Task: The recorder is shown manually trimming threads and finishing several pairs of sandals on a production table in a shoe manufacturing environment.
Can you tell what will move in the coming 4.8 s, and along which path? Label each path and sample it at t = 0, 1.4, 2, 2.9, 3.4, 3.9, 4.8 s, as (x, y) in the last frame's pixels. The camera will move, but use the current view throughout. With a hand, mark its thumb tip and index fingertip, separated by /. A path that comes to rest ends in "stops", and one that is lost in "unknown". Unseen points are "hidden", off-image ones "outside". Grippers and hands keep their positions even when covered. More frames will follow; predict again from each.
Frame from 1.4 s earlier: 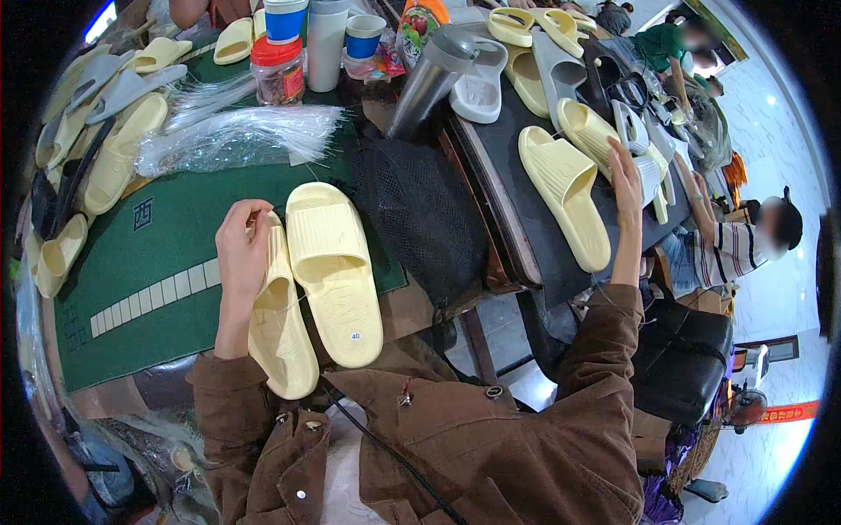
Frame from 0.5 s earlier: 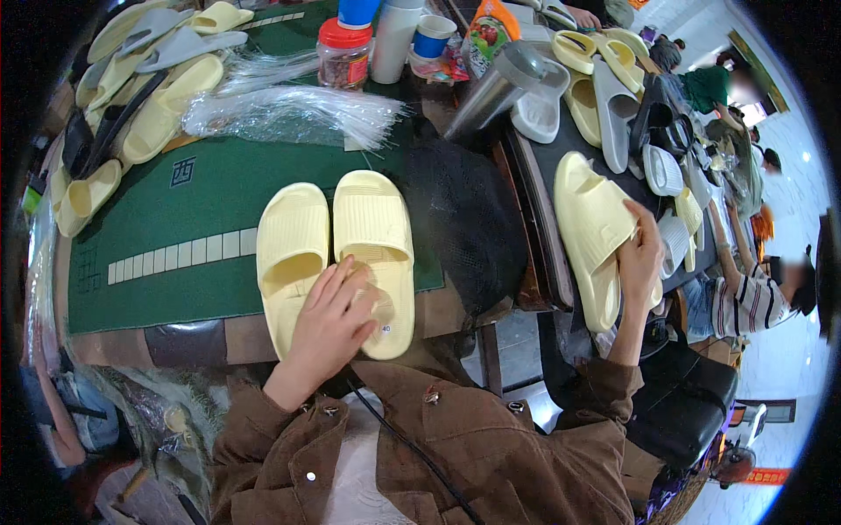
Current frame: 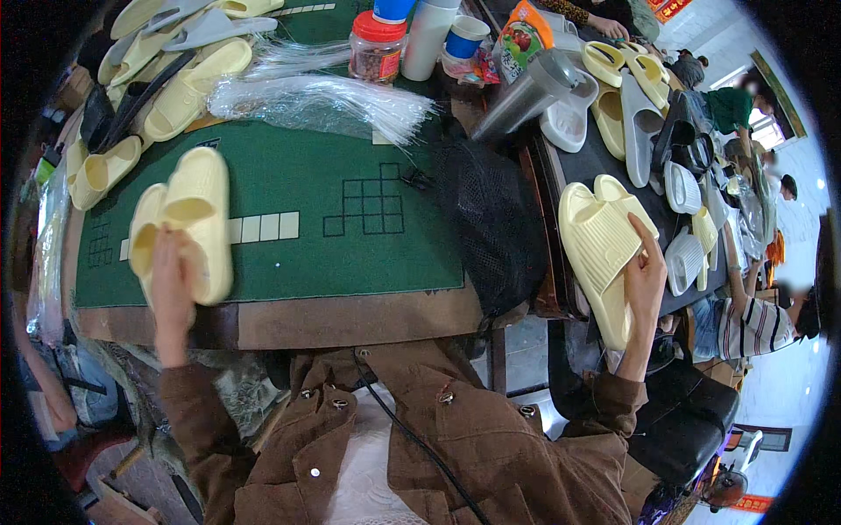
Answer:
pale yellow slide sandal: (147, 239) (108, 257) stops
pale yellow slide sandal with size 40 sticker: (201, 223) (139, 222) stops
pale yellow slide sandal: (597, 260) (291, 264) (324, 280) (327, 271) (321, 270) stops
pale yellow slide sandal with size 38 sticker: (631, 223) (350, 243) (394, 256) stops
thin clear plastic tie: hidden hidden hidden (392, 143) (378, 221) (445, 286) (358, 237)
left hand: (179, 263)/(182, 237) (282, 255)/(261, 218) (321, 266)/(313, 226) (321, 253)/(317, 217) (325, 243)/(331, 226) (334, 280)/(339, 267) (349, 287)/(335, 256)
right hand: (632, 255)/(633, 216) (395, 228)/(389, 222) (609, 114)/(589, 58) (400, 156)/(393, 146) (439, 193)/(409, 173) (529, 228)/(495, 201) (402, 281)/(398, 244)

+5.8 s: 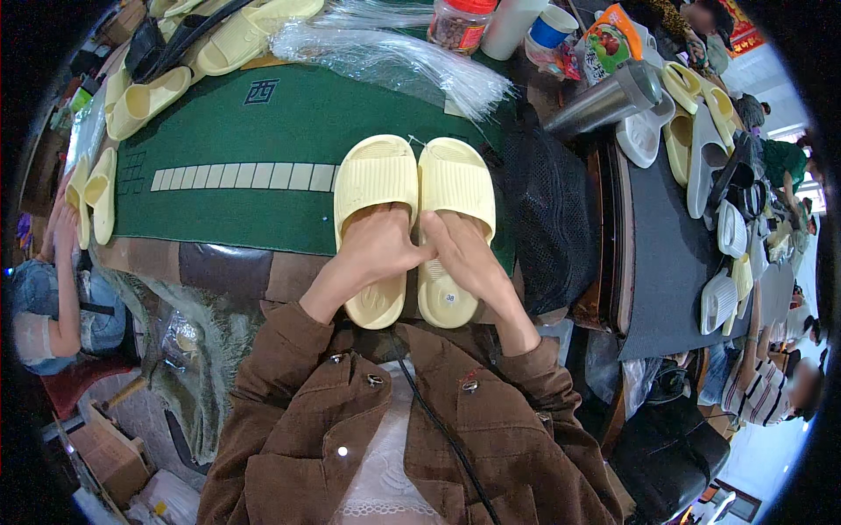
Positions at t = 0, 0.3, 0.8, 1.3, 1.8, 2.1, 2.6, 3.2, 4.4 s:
thin clear plastic tie: (418, 142) (417, 141) (420, 144) (479, 129) (441, 132) (396, 141) (439, 117) (417, 145) (411, 137)
left hand: (433, 247)/(398, 235) (442, 239)/(402, 228) (429, 228)/(400, 229) (433, 219)/(401, 220) (431, 222)/(400, 223) (434, 219)/(403, 214) (426, 250)/(405, 215) (411, 144)/(410, 145) (404, 138)/(404, 139)
right hand: (427, 214)/(427, 227) (436, 211)/(430, 231) (450, 236)/(447, 218) (489, 140)/(499, 137) (451, 128)/(443, 119) (404, 144)/(400, 134) (424, 132)/(427, 128) (428, 142)/(430, 140) (429, 151)/(418, 130)

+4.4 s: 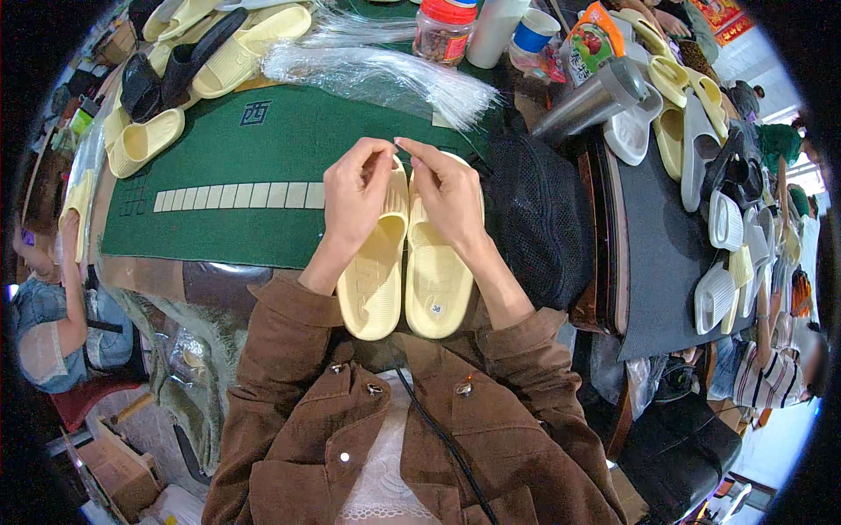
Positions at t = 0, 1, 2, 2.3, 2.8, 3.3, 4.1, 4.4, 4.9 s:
pale yellow slide sandal: (372, 247) (372, 247) (378, 248) (382, 246) (387, 247) (385, 240) (257, 211) (158, 207) (122, 223)
pale yellow slide sandal with size 38 sticker: (442, 247) (442, 247) (442, 247) (442, 247) (442, 247) (442, 247) (328, 213) (198, 192) (148, 199)
light gray slide sandal: (714, 298) (714, 298) (711, 295) (709, 296) (659, 306) (666, 298) (597, 274) stops
light gray slide sandal with size sticker: (725, 220) (725, 220) (725, 220) (725, 220) (725, 220) (683, 242) (654, 238) stops
left hand: (391, 153)/(392, 154) (397, 162)/(400, 154) (395, 162)/(399, 134) (392, 163)/(398, 140) (386, 160)/(397, 142) (378, 285)/(394, 252) (306, 227)/(304, 200) (181, 206)/(179, 189) (140, 217)/(136, 207)
right hand: (417, 164)/(404, 145) (408, 156)/(405, 127) (718, 291)/(733, 285) (718, 278)/(730, 281) (678, 291)/(680, 301) (690, 295)/(699, 274) (652, 263)/(661, 274) (639, 273)/(655, 265) (631, 249)/(642, 231)

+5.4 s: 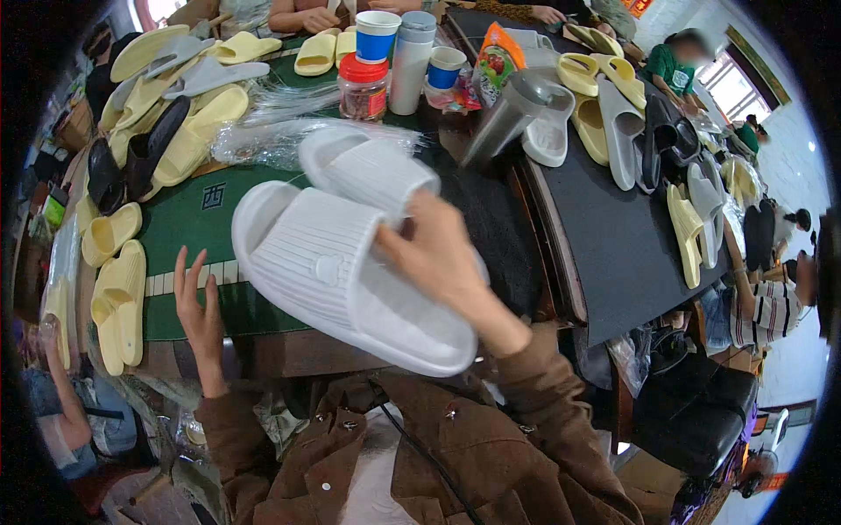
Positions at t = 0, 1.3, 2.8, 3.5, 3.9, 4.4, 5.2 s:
light gray slide sandal: (344, 278) (293, 285) (314, 270) (282, 282) (259, 293) (178, 297) (135, 286)
light gray slide sandal with size sticker: (388, 190) (360, 274) (371, 271) (359, 268) (345, 277) (233, 269) (166, 271)
thin clear plastic tie: hidden (425, 282) (404, 244) hidden hidden hidden (409, 262)
left hand: (207, 279)/(201, 253) (314, 285)/(282, 239) (349, 322)/(343, 273) (360, 316)/(342, 276) (362, 307)/(337, 270) (242, 293)/(225, 266) (155, 302)/(148, 279)
right hand: (379, 230)/(386, 208) (410, 284)/(393, 245) (417, 285)/(405, 265) (424, 285)/(409, 262) (441, 257)/(427, 248) (451, 255)/(432, 253) (462, 245)/(442, 246)

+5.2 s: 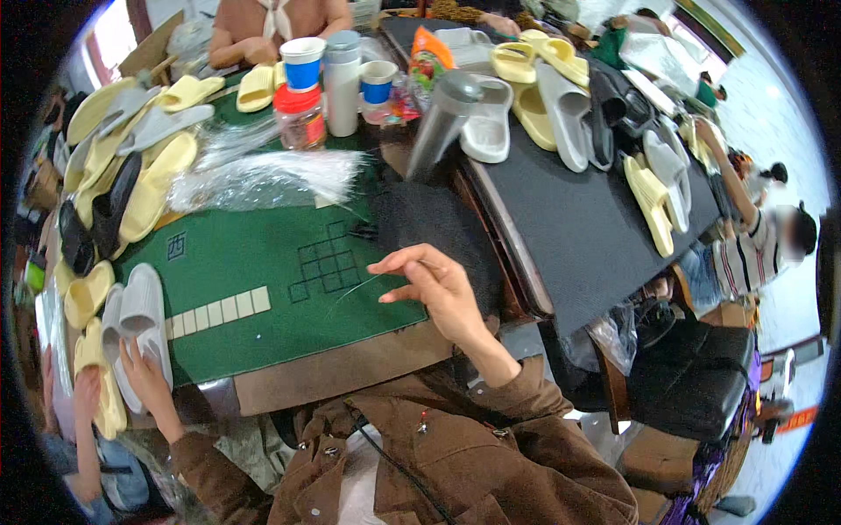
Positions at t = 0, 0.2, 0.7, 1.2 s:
thin clear plastic tie: (357, 286) (352, 291) (406, 245) (585, 127)
left hand: (140, 356)/(130, 335) (182, 338)/(175, 316) (343, 346)/(347, 321) (347, 349)/(352, 326)
right hand: (407, 260)/(388, 265) (399, 264)/(380, 269) (421, 248)/(406, 246) (589, 126)/(587, 124)

